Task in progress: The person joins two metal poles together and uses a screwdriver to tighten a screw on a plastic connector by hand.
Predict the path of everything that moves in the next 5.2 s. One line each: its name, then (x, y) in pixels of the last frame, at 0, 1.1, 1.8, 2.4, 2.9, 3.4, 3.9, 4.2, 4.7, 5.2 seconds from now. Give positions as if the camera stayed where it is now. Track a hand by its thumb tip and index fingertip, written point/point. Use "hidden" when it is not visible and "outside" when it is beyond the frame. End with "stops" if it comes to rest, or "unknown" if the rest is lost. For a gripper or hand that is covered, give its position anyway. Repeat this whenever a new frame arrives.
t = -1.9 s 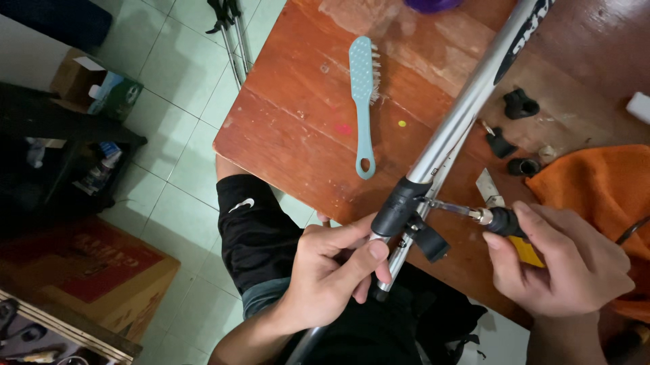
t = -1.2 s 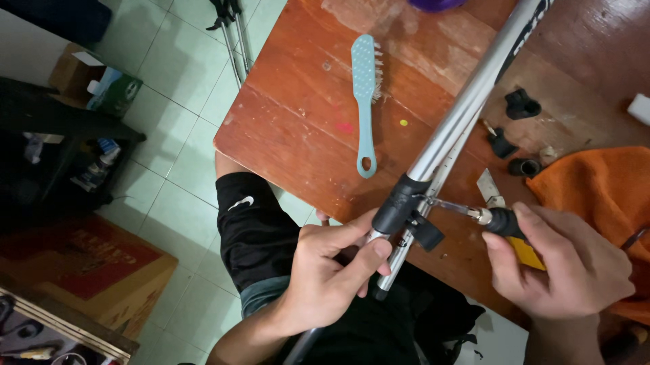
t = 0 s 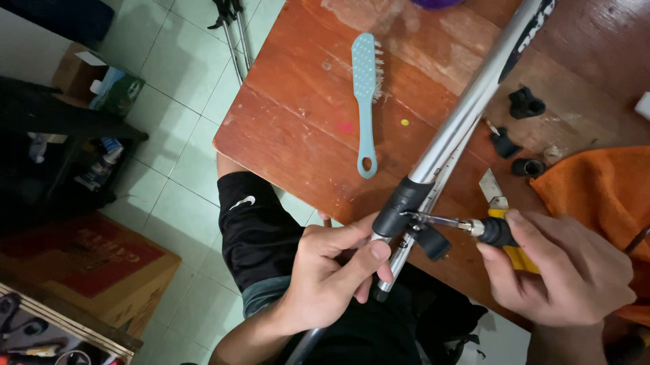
silver trekking pole with black clamp: (405, 200) (402, 197) (402, 197) (398, 193) (385, 186) (390, 190) (390, 192) (392, 193) (394, 189) (398, 189)
black-handled screwdriver-like soldering iron: (495, 231) (496, 229) (500, 224) (500, 224) (483, 228) (477, 227) (480, 227) (480, 229) (481, 225) (484, 224)
left hand: (382, 245)/(401, 218) (380, 242)/(395, 211) (381, 244)/(397, 214) (372, 238)/(383, 200) (366, 238)/(370, 201) (368, 242)/(374, 207) (369, 245)/(372, 204) (371, 245)/(373, 207) stops
right hand: (482, 238)/(510, 214) (485, 239)/(513, 212) (488, 232)/(515, 209) (508, 237)/(512, 204) (492, 236)/(497, 232) (489, 235)/(498, 231) (490, 236)/(501, 230) (491, 238)/(500, 231) (491, 233)/(506, 227) (493, 233)/(509, 229)

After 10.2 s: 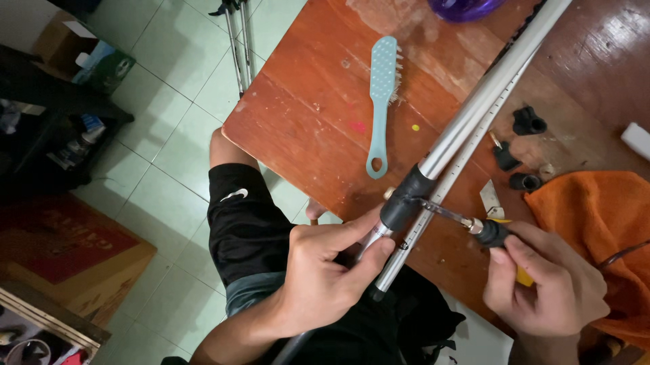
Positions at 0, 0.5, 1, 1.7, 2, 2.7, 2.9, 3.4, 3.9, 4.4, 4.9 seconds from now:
black-handled screwdriver-like soldering iron: (492, 233) (496, 233) (497, 234) (504, 235) (504, 234) (506, 247) (505, 248) (498, 242) (495, 246) (484, 245) (486, 244)
left hand: (384, 238)/(392, 205) (384, 236)/(395, 209) (387, 239)/(395, 221) (387, 240)/(399, 235) (389, 242)/(402, 232) (377, 250)/(376, 244) (383, 247)/(373, 234) (372, 252)/(376, 243) (382, 258)/(374, 238) stops
right hand: (499, 244)/(513, 246) (504, 246)/(524, 242) (506, 243)/(525, 242) (512, 244)/(531, 239) (513, 245)/(531, 238) (516, 255)/(531, 249) (517, 260)/(527, 247) (503, 251)/(517, 235) (500, 250)/(509, 234) (490, 253)/(504, 238) (492, 254)/(506, 238)

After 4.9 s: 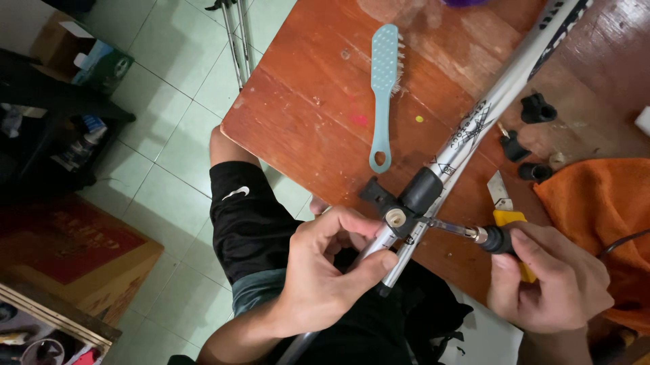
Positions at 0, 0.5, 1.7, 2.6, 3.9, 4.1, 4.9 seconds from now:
silver trekking pole with black clamp: (421, 192) (423, 197) (425, 227) (406, 195) (390, 190) (388, 190) (379, 187)
black-handled screwdriver-like soldering iron: (497, 239) (507, 247) (511, 259) (490, 247) (478, 251) (471, 250) (482, 258)
left hand: (393, 255)/(380, 237) (394, 261)/(381, 244) (393, 281)/(369, 266) (380, 253)/(363, 240) (367, 249)/(354, 234) (365, 249)/(351, 238) (354, 251)/(341, 236)
right hand: (503, 249)/(517, 233) (513, 255)/(528, 241) (515, 258)/(533, 244) (492, 257)/(508, 243) (486, 278)/(498, 249) (480, 271)/(492, 251) (482, 276)/(502, 257)

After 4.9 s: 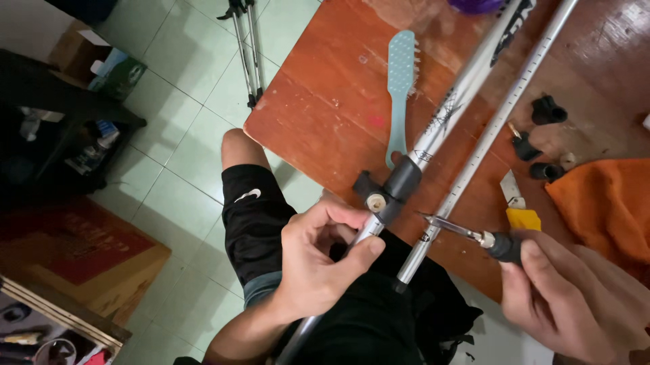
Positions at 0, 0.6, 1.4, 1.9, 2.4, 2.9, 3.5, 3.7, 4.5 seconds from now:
silver trekking pole with black clamp: (403, 178) (408, 185) (410, 188) (411, 187) (415, 190) stops
left hand: (379, 239)/(367, 225) (383, 242)/(370, 229) (386, 244)/(373, 231) (386, 244)/(374, 232) (389, 246)/(378, 234) (388, 244)/(378, 232) (390, 246)/(377, 236) stops
right hand: (503, 265)/(524, 245) (512, 276)/(521, 246) (512, 276)/(527, 253) (511, 283)/(521, 245) (514, 276)/(531, 254) (517, 278)/(535, 256) (512, 281)/(531, 256) (511, 283)/(528, 257) (507, 278)/(527, 257)

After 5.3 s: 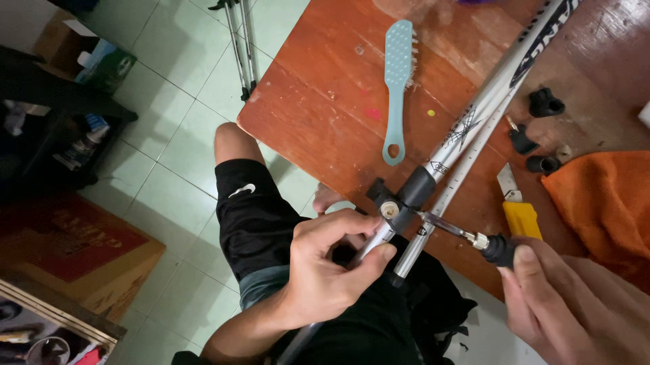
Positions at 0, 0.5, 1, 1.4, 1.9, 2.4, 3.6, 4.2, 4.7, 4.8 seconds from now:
silver trekking pole with black clamp: (417, 189) (422, 191) (421, 190) (421, 189) (423, 188) (419, 185) (424, 182) (401, 201) (406, 192) (413, 192)
black-handled screwdriver-like soldering iron: (498, 250) (504, 254) (508, 255) (514, 259) (515, 258) (506, 249) (512, 250) (543, 259) (528, 265) (531, 266)
left hand: (391, 245)/(379, 229) (394, 247)/(384, 232) (393, 245)/(381, 232) (393, 245)/(382, 229) (394, 241)/(386, 230) (396, 239)/(387, 227) (395, 239)/(389, 216) (395, 258)/(391, 162) (411, 248)/(411, 161) (405, 245)/(415, 163)
right hand: (505, 273)/(524, 256) (509, 284)/(522, 253) (516, 277)/(532, 262) (520, 282)/(541, 262) (521, 285)/(543, 263) (509, 284)/(527, 250) (517, 273)/(537, 257) (540, 267)/(571, 248) (522, 268)/(548, 251) (527, 265)/(554, 254)

